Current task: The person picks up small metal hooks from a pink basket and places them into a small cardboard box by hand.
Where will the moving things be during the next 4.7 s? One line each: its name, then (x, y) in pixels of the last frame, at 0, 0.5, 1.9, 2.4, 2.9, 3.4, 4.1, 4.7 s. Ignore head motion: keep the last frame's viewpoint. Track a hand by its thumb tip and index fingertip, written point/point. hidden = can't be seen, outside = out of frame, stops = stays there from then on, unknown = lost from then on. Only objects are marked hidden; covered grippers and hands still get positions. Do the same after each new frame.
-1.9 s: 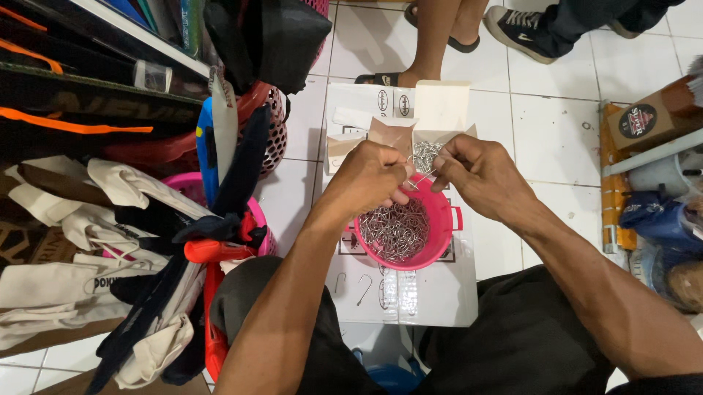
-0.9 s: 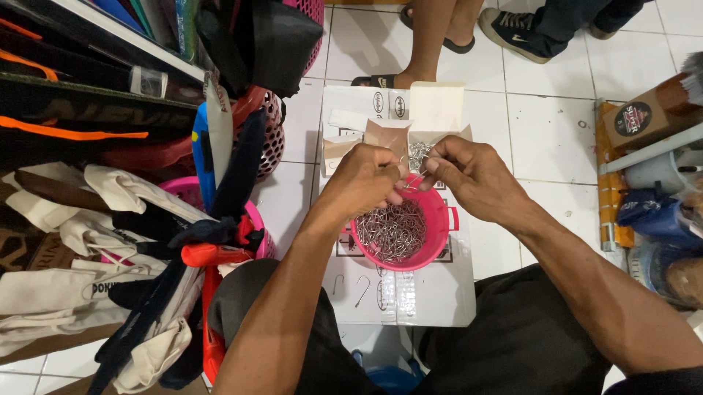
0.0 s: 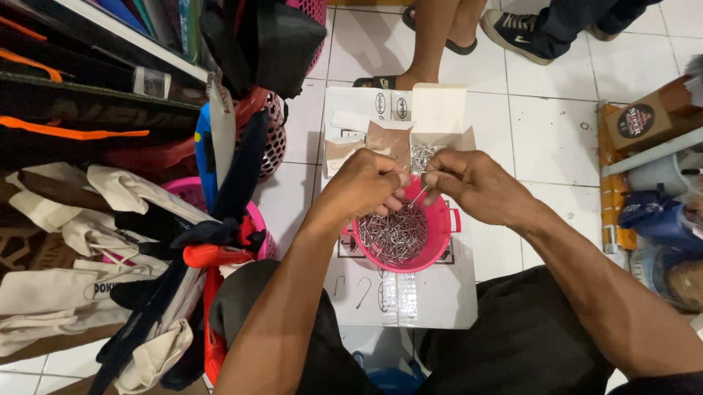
small metal hook: (400, 180) (400, 167) (391, 156) (399, 174) (406, 182) (378, 148) (376, 143) (385, 148)
small metal hook: (420, 194) (452, 151) hidden hidden hidden hidden hidden hidden
small metal hook: hidden hidden hidden (409, 194) (413, 183) (417, 169) hidden hidden
left hand: (399, 179)/(408, 182) (394, 173)/(405, 179) (385, 163)/(397, 167) (393, 177)/(403, 183) (402, 185)/(412, 189) (377, 156)/(385, 159) (368, 158)/(371, 171) (373, 159)/(384, 160)
right hand: (427, 178)/(421, 186) (462, 147)/(455, 148) (409, 227)/(410, 234) (418, 192)/(416, 201) (418, 184)/(413, 175) (419, 174)/(418, 167) (410, 162)/(403, 158) (399, 234)/(396, 232)

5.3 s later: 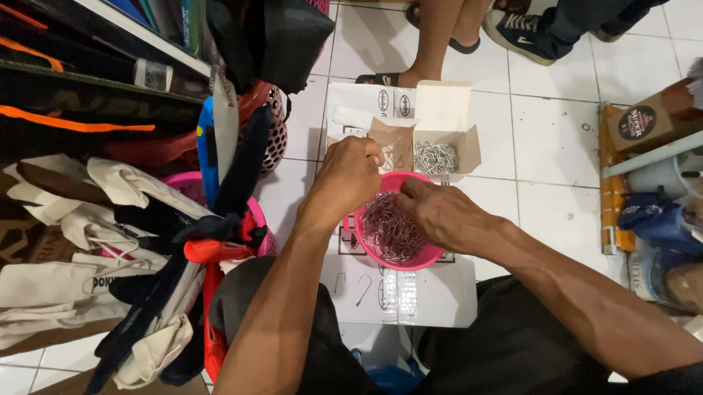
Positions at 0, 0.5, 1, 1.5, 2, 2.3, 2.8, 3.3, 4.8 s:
small metal hook: (386, 153) (390, 153) (402, 171) (411, 179) (413, 180) (410, 183) (411, 185) (407, 181) (393, 155)
small metal hook: hidden (402, 193) (410, 190) (422, 193) (417, 182) (423, 190) (424, 189) (431, 161) hidden
left hand: (372, 158)/(383, 167) (379, 167)/(386, 177) (397, 180)/(408, 186) (410, 179)/(416, 180) (406, 178)/(414, 182) (411, 186)/(418, 189) (413, 187)/(423, 196) (406, 186)/(412, 185) (383, 165)/(397, 174)
right hand: (413, 210)/(406, 210) (416, 205)/(402, 190) (418, 197)/(408, 184) (427, 177)/(425, 165) (422, 184)/(419, 169) (427, 171)/(429, 159) (428, 169)/(433, 156) (434, 162)/(437, 148) (414, 196)/(408, 194)

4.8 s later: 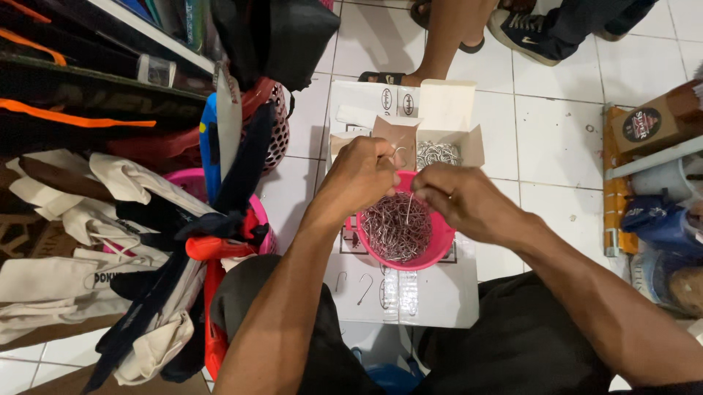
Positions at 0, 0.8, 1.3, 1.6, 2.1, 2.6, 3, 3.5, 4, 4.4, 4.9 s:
small metal hook: (398, 154) (413, 176) (406, 165) (403, 161) (395, 151) (388, 156) (391, 156) (388, 157) (388, 156) (390, 156) (402, 159)
small metal hook: (411, 204) (419, 177) (450, 145) (458, 139) hidden hidden hidden hidden hidden hidden hidden
left hand: (388, 164)/(401, 173) (412, 183)/(416, 182) (398, 171)/(409, 179) (395, 173)/(405, 182) (388, 168)/(392, 179) (373, 177)/(383, 178) (374, 172)/(386, 179) (374, 173)/(386, 180) (374, 173)/(383, 177) (376, 174)/(385, 177) (388, 171)/(401, 180)
right hand: (418, 195)/(413, 194) (434, 168)/(430, 165) (458, 145)/(455, 137) (471, 137)/(466, 129) (416, 215)/(401, 209) (409, 218)/(400, 219) (411, 212)/(401, 210) (395, 218)/(385, 214) (397, 223)/(394, 220) (418, 210)/(409, 215) (434, 207)/(416, 205)

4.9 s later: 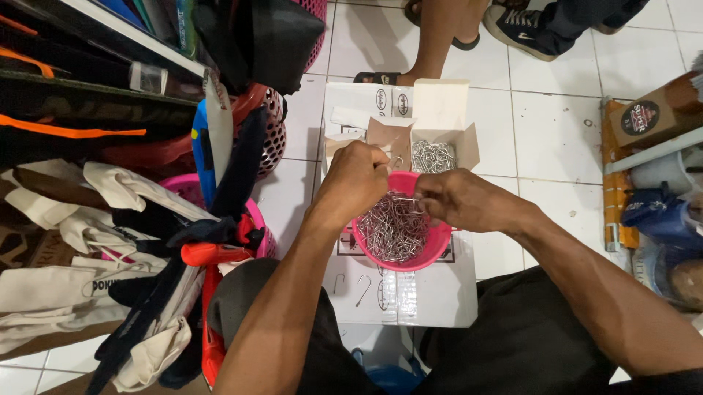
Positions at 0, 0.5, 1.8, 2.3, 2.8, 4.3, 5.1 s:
small metal hook: (406, 199) (413, 189) (442, 145) hidden hidden hidden hidden
left hand: (382, 173)/(394, 181) (378, 177)/(392, 184) (384, 180)/(391, 192) (382, 173)/(388, 186) (380, 173)/(385, 186) (378, 173)/(382, 190) (380, 179)/(385, 193)
right hand: (429, 208)/(411, 206) (427, 196)/(411, 196) (459, 150)/(448, 140) (423, 201)/(415, 196) (400, 228)/(397, 225) (396, 232)/(390, 225) (432, 218)/(415, 210)

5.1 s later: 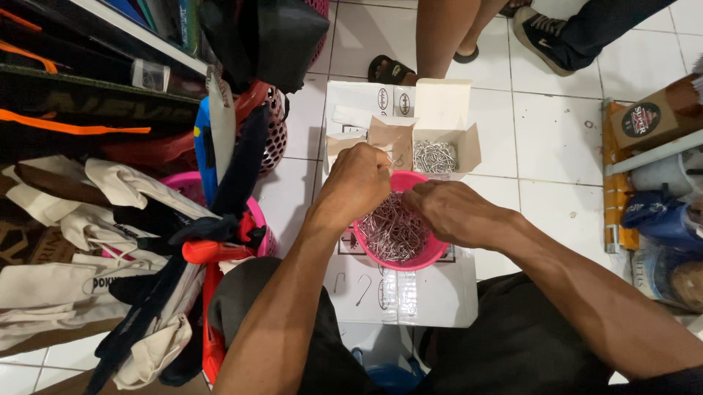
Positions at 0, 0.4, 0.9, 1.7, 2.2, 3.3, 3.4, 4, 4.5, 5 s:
small metal hook: hidden hidden hidden (403, 191) (404, 184) (409, 182) (409, 182) (442, 151) hidden hidden
left hand: (381, 178)/(386, 192) (379, 178)/(383, 192) (377, 175)/(382, 190) (389, 172)/(401, 180) (399, 172)/(409, 170) (400, 173)/(407, 170) (400, 172)/(409, 169) (391, 167)/(402, 171) (383, 166)/(394, 170) (377, 164)/(388, 167)
right hand: (433, 217)/(417, 209) (421, 221)/(418, 223) (399, 232)/(399, 231) (406, 197)/(408, 196) (405, 184)/(410, 186) (408, 183)/(409, 183) (407, 183)/(408, 182) (446, 152)/(450, 148) (443, 158)/(438, 148) (397, 235)/(403, 240)

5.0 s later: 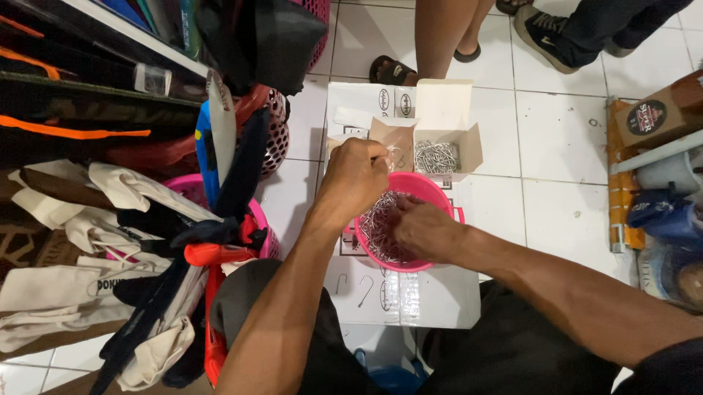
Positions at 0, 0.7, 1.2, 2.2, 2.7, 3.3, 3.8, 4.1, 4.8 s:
small metal hook: (391, 154) (403, 172) (403, 179) (385, 149) (387, 150) (390, 152) (399, 170) (401, 181) (404, 183)
small metal hook: hidden hidden hidden hidden hidden (403, 203) (407, 194) (407, 185) (409, 188)
left hand: (378, 165)/(389, 168) (394, 178)/(406, 182) (400, 183)/(410, 190) (369, 161)/(382, 169) (376, 159)/(385, 158) (379, 161)/(389, 161) (392, 180)/(403, 188) (397, 182)/(407, 194) (399, 185)/(409, 195)
right hand: (399, 236)/(405, 241) (424, 178)/(417, 177) (428, 174)/(421, 165) (409, 218)/(398, 213) (396, 236)/(390, 233) (419, 202)/(403, 206) (420, 188)/(407, 182) (421, 178)/(418, 165) (422, 175)/(419, 161)

